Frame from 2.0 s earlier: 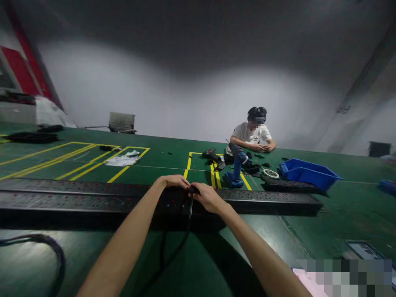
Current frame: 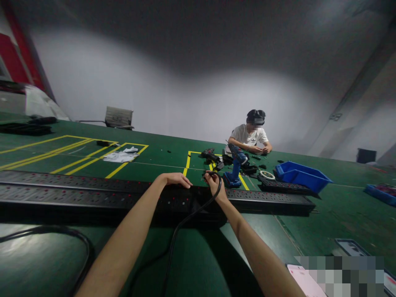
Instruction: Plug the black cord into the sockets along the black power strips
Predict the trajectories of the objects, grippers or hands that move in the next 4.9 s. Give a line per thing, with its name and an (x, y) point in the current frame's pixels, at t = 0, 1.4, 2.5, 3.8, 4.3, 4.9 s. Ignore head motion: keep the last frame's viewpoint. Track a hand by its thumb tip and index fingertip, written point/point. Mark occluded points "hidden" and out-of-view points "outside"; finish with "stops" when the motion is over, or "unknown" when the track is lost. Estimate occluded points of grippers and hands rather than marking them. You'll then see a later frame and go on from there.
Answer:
black power plug with cord: (211, 176) (227, 190) (244, 216) (228, 246) stops
right hand: (207, 173)/(206, 171) (238, 197)/(234, 191) (244, 202)/(242, 205) (213, 186)/(215, 187) (238, 184)/(241, 191) (240, 185)/(241, 191)

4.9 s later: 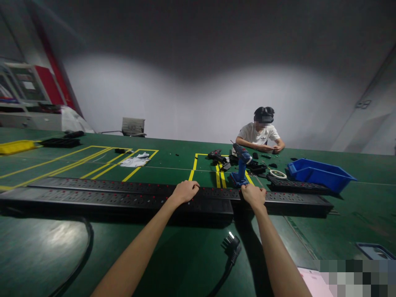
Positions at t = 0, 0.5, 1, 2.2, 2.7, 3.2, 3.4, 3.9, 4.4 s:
black power plug with cord: (233, 245) (233, 245) (233, 245) (233, 245) (233, 245) (235, 248) (234, 241) (224, 219) (192, 186)
left hand: (197, 186)/(200, 187) (196, 186)/(198, 186) (193, 186)/(196, 186) (187, 185)/(192, 185) (187, 185)/(192, 185) (229, 246)/(245, 244) (234, 259)/(249, 259) (221, 216)/(232, 213) (199, 187)/(202, 180)
right hand: (245, 185)/(246, 191) (242, 185)/(245, 190) (240, 184)/(242, 190) (233, 185)/(235, 190) (239, 190)/(238, 191) (243, 189)/(241, 186) stops

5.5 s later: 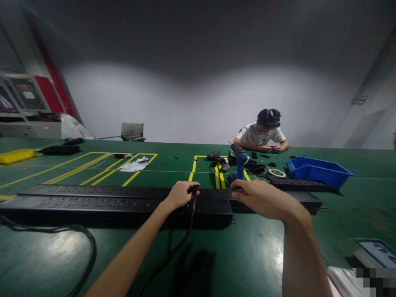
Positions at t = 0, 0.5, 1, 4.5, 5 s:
left hand: (199, 192)/(200, 184) (197, 193)/(198, 185) (196, 193)/(196, 183) (204, 179)/(200, 183) (204, 179)/(202, 183)
right hand: (234, 193)/(233, 192) (230, 191)/(228, 191) (190, 170)/(190, 174) unknown

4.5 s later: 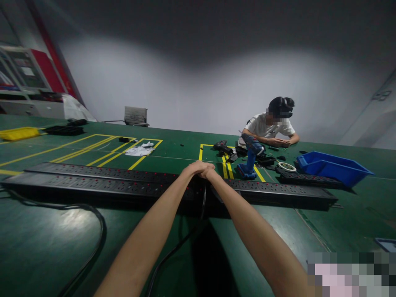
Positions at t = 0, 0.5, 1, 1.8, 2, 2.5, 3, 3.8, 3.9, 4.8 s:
left hand: (214, 168)/(210, 171) (215, 168)/(211, 172) (210, 162)/(208, 164) (203, 175)/(205, 176) stops

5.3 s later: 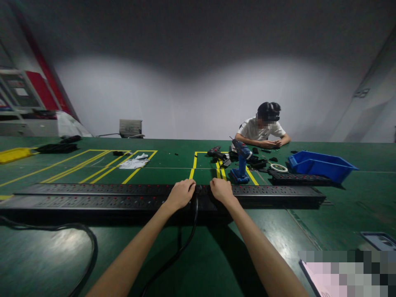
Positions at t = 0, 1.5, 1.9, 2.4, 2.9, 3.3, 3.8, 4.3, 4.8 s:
right hand: (212, 181)/(213, 184) (198, 196)/(196, 184) (198, 196)/(196, 186) (198, 196)/(196, 185) (199, 194)/(197, 186) (200, 193)/(196, 185) (197, 188)/(196, 185) (201, 195)/(196, 185) (198, 199)/(197, 185)

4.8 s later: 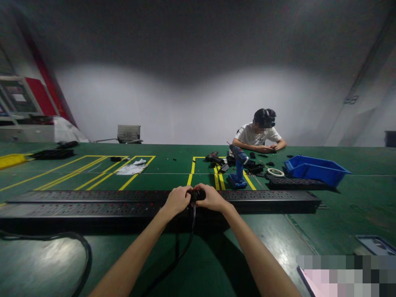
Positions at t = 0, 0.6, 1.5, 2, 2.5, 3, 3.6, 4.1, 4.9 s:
right hand: (196, 204)/(194, 190) (195, 201)/(194, 191) (195, 197)/(194, 190) (194, 202)/(194, 191) (197, 192)/(194, 190) (194, 197)/(195, 190) (194, 205)/(194, 191) (195, 200)/(195, 189) (195, 193)/(195, 190)

